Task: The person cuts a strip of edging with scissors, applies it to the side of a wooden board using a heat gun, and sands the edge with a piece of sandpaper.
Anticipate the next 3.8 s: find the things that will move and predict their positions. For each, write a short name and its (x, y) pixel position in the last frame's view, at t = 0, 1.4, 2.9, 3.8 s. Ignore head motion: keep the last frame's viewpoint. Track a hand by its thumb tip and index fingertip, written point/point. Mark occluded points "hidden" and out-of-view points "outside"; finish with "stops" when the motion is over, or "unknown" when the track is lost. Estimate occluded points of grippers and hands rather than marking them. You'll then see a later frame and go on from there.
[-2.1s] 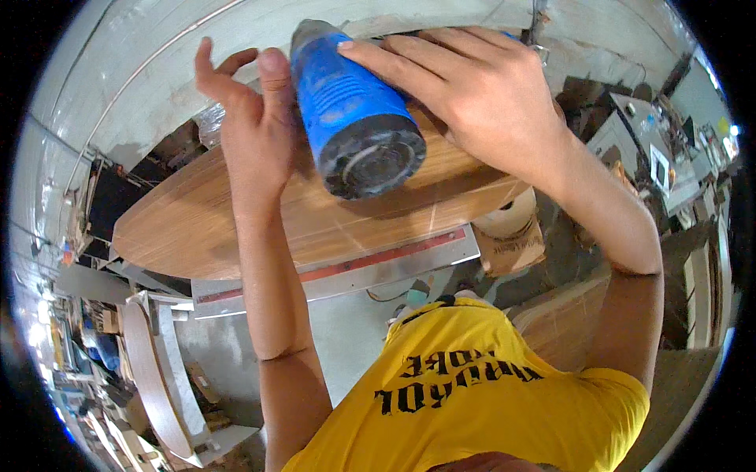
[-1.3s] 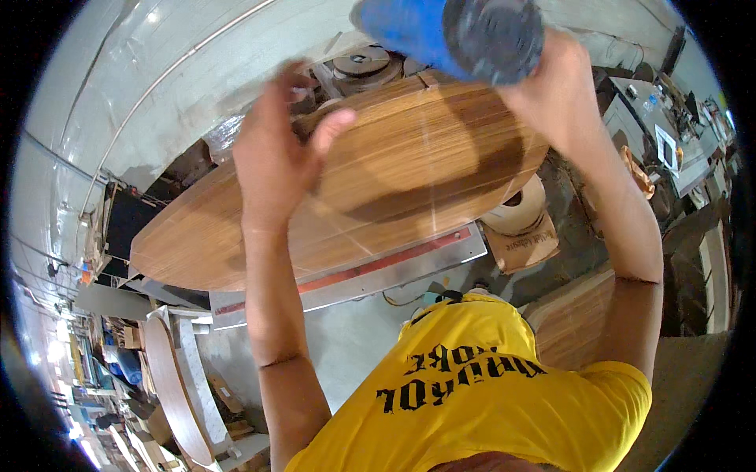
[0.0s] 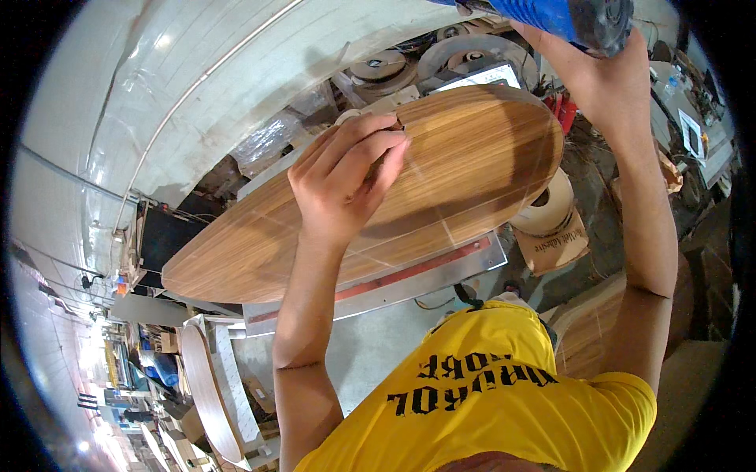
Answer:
blue heat gun: (555, 17) (581, 16) hidden (462, 13)
oval wooden board: (378, 201) (372, 201) (358, 222) (358, 225)
left hand: (400, 142)/(395, 133) (412, 180)/(400, 156) (375, 182)/(355, 167) (386, 200)/(386, 169)
right hand: outside (556, 24)/(577, 12) unknown

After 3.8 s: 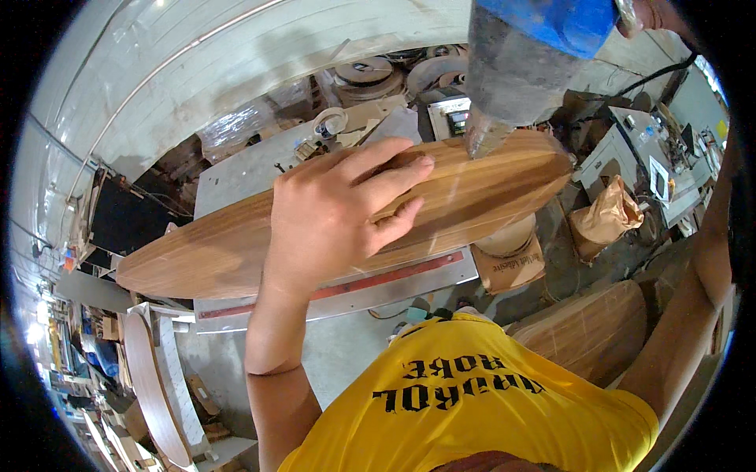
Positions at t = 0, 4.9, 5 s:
blue heat gun: (537, 47) hidden (563, 59)
oval wooden board: (366, 222) (390, 210) (389, 210)
left hand: (406, 199)/(419, 167) (410, 175)/(371, 80) (408, 175)/(371, 80)

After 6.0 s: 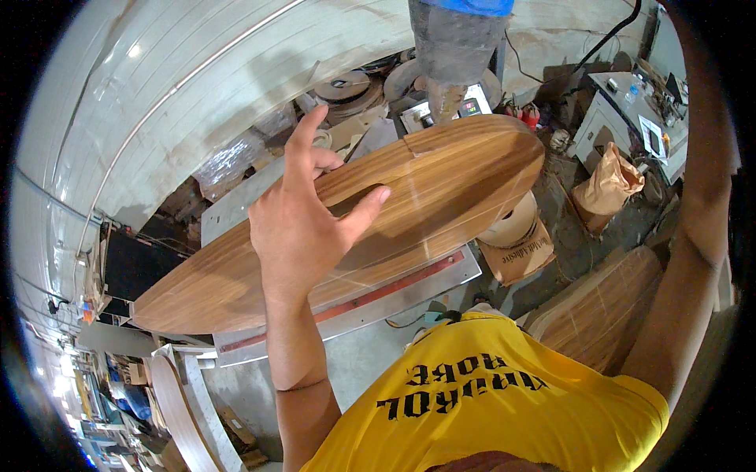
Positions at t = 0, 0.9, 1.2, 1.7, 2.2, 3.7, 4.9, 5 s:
blue heat gun: (458, 29) (427, 42) (452, 45) hidden hidden (504, 207) stops
oval wooden board: (364, 231) (365, 230) (371, 226) (398, 214) (420, 194) (366, 301) (340, 228) (340, 227)
left hand: (379, 192)/(322, 110) (381, 193)/(323, 110) (380, 190)/(328, 109) (364, 191)/(306, 109) (307, 191)/(275, 140) (132, 206)/(167, 209) (401, 213)/(401, 157) (399, 215)/(404, 159)
right hand: outside (487, 11)/outside (520, 7)/outside unknown

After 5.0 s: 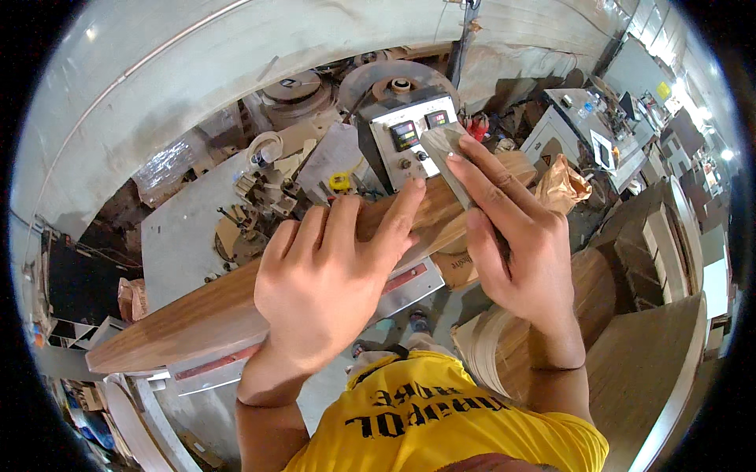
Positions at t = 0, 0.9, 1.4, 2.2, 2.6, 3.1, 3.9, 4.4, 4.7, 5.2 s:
oval wooden board: (337, 260) (352, 251) (360, 245) (366, 241) (376, 247) (383, 255) (343, 234) (358, 212) (355, 214) (343, 237)
gray sandpaper block: (454, 158) (474, 155) (445, 166) (482, 176) (483, 181) (483, 188) (375, 182) (445, 134) (397, 168) (459, 141)
left hand: (400, 244)/(414, 185) (413, 240)/(370, 222) (408, 243)/(371, 205) (396, 262)/(425, 209) (391, 264)/(431, 217) (394, 274)/(434, 224) (360, 203)/(334, 146) (383, 222)/(335, 154) (403, 219)/(342, 153) (409, 221)/(361, 161)
right hand: (478, 215)/(463, 160) (497, 203)/(481, 155) (466, 232)/(451, 176) (492, 238)/(482, 181) (496, 251)/(484, 193) (494, 259)/(486, 201) (397, 253)/(380, 197) (472, 204)/(452, 147) (439, 235)/(411, 177) (479, 187)/(468, 143)

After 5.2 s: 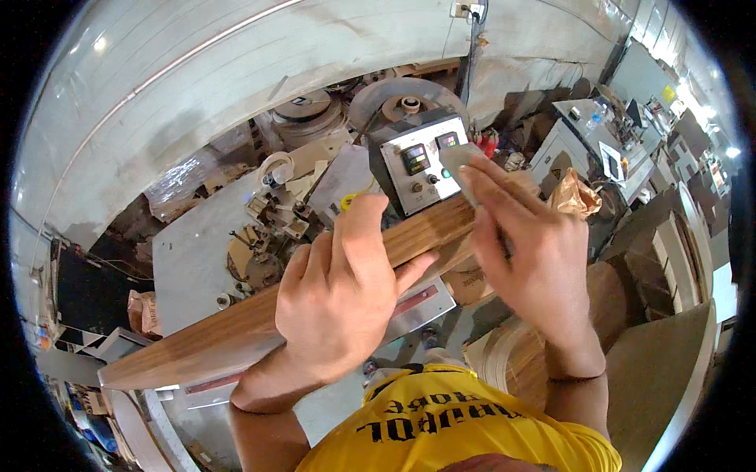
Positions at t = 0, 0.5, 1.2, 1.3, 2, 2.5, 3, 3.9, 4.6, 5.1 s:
oval wooden board: (354, 271) (351, 296) (365, 279) (363, 276) (347, 255) (348, 268) (340, 276) (371, 265) (354, 305) (364, 307)
gray sandpaper block: (469, 173) (414, 212) (432, 184) (474, 163) (457, 160) (458, 174) (369, 198) (479, 158) (409, 220) (415, 207)
left hand: (419, 253)/(371, 199) (430, 244)/(381, 211) (424, 259)/(359, 201) (414, 258)/(357, 188) (397, 243)/(362, 156) (402, 230)/(369, 190) (350, 229)/(327, 155) (406, 244)/(344, 150) (411, 264)/(370, 198) (411, 261)/(378, 198)
right hand: (488, 219)/(477, 175) (439, 284)/(421, 238) (460, 247)/(445, 197) (508, 195)/(491, 161) (479, 195)/(458, 151) (484, 217)/(468, 171) (395, 274)/(367, 225) (501, 201)/(488, 157) (423, 280)/(408, 233) (443, 272)/(427, 224)

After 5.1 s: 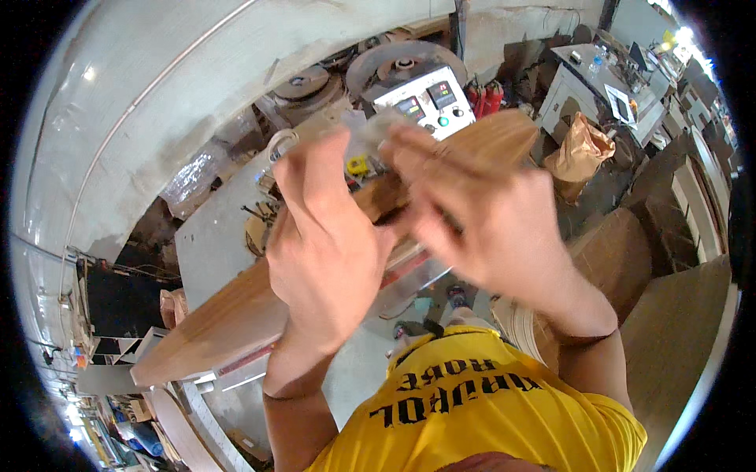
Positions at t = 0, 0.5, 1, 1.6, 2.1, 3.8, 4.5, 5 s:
oval wooden board: (348, 242) (353, 222) (352, 206) (345, 225) (296, 263) (353, 220) (352, 203) (341, 222)
gray sandpaper block: (387, 139) (445, 95) (448, 104) (429, 112) (376, 144) (478, 90) (426, 107) (353, 142)
left hand: (399, 198)/(339, 129) (391, 178)/(395, 133) (389, 190)/(405, 142) (387, 194)/(401, 150) (299, 245)/(286, 222) (309, 240)/(277, 219) (359, 205)/(333, 179) (342, 201)/(280, 175)
right hand: (426, 201)/(403, 155) (477, 131)/(448, 94) (471, 152)/(445, 111) (466, 167)/(434, 127) (405, 199)/(378, 152) (494, 131)/(482, 91) (434, 169)/(415, 118) (362, 204)/(350, 161)

